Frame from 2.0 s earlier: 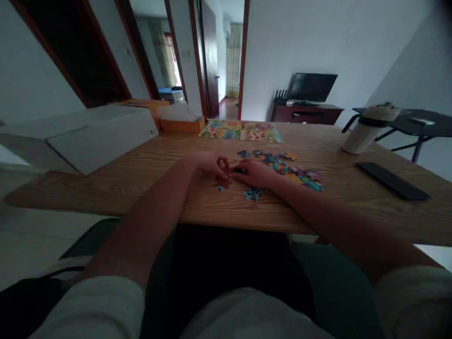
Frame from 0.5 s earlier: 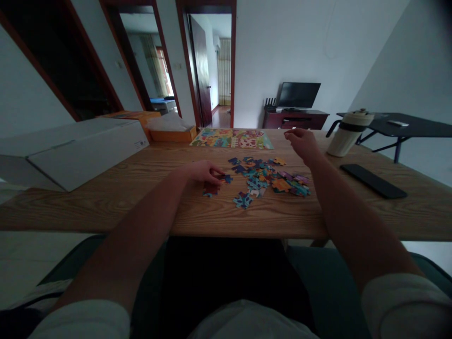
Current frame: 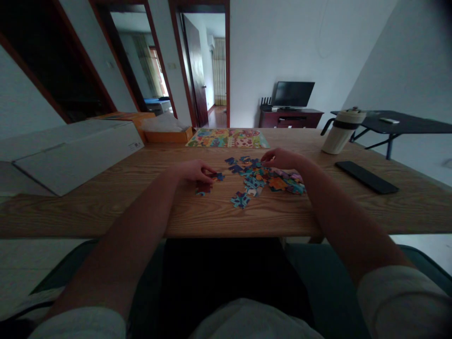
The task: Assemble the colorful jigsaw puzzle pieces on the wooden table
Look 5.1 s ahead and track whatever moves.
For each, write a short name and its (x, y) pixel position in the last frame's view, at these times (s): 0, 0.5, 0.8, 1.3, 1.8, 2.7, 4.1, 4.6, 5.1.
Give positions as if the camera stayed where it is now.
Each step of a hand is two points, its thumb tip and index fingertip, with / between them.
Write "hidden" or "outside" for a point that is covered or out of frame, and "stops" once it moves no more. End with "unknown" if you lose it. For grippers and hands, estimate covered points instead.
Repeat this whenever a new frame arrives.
navy blue puzzle piece: hidden hidden hidden (284, 159) (296, 167) (279, 157) hidden hidden hidden
right hand: (261, 166)/(260, 165) (276, 177)/(275, 170) (278, 189)/(273, 183) (284, 159)/(281, 166) (296, 162)/(294, 168) (282, 154)/(280, 158) (263, 166)/(266, 164) (270, 160)/(272, 155) (269, 173)/(268, 169)

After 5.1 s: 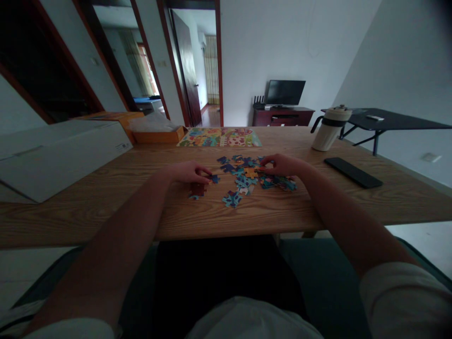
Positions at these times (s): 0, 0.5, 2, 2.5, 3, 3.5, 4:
orange and purple puzzle piece: hidden (266, 169) (212, 188) stops
left hand: (214, 185)/(216, 177) (213, 185)/(215, 177) (209, 183)/(213, 175) (210, 183)/(212, 175) (210, 183)/(212, 175) (210, 184)/(212, 176) (207, 178)/(207, 171)
right hand: (261, 172)/(260, 168) (264, 170)/(264, 170) (219, 195)/(215, 193) (213, 193)/(214, 190) (211, 193)/(210, 187) (209, 191)/(209, 187) (227, 171)/(225, 168)

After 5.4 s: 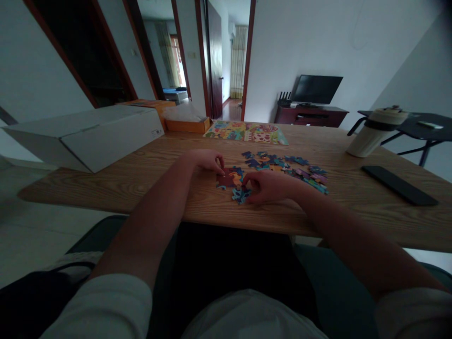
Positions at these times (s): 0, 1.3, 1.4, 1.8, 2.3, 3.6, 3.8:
light blue joined puzzle pieces: (241, 195) (245, 204) (247, 204) (259, 202) stops
dark red and navy puzzle piece: hidden (208, 159) (208, 159) (208, 161) (204, 172) (210, 170) (211, 170)
left hand: (223, 176)/(221, 169) (210, 166)/(208, 159) (211, 166)/(208, 158) (211, 170)/(207, 159) (205, 184)/(207, 170) (215, 178)/(215, 176) (216, 177)/(216, 175)
right hand: (247, 203)/(245, 190) (251, 214)/(252, 198) (252, 212)/(254, 198) (265, 210)/(266, 198) (264, 209)/(265, 199) stops

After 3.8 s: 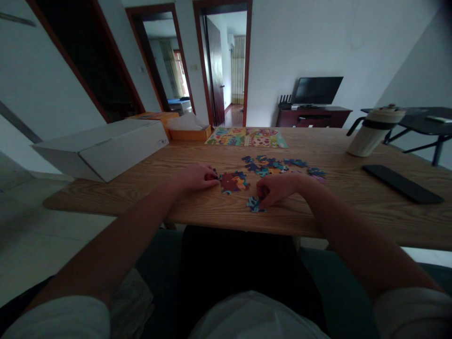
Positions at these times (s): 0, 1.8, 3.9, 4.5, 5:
right hand: (261, 211)/(266, 202) (267, 180)/(268, 176) unknown

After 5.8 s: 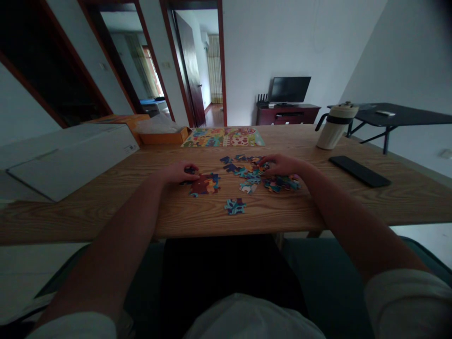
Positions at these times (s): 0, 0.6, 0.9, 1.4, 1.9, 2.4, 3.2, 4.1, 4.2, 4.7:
teal and yellow puzzle piece: hidden (264, 166) (237, 171) (206, 202) (205, 202) (201, 200) stops
left hand: (200, 178)/(198, 172) (200, 179)/(199, 174) (201, 179)/(200, 176) (201, 179)/(200, 176) (201, 179)/(201, 176) (206, 179)/(206, 172) (208, 186)/(211, 177) (206, 176)/(205, 173) stops
right hand: (263, 175)/(257, 168) (261, 173)/(258, 162) (238, 171)/(237, 163) (214, 201)/(216, 198) (213, 203)/(210, 198) (231, 167)/(229, 165) (242, 176)/(242, 172) (266, 177)/(271, 173) (267, 183)/(270, 177) (266, 188)/(269, 182)

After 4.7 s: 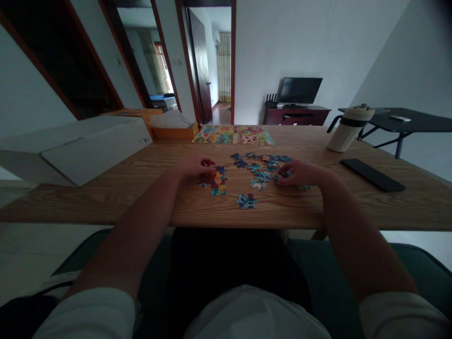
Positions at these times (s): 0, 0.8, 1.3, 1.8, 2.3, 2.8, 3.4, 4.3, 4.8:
purple and teal puzzle piece: (281, 175) (228, 185) stops
right hand: (276, 185)/(279, 180) (226, 189)/(222, 185) (231, 193)/(225, 192) (233, 196)/(228, 196) (237, 170)/(232, 166) (268, 162)/(267, 160) (269, 180)/(265, 176) (262, 167)/(256, 159) (257, 166)/(255, 158)

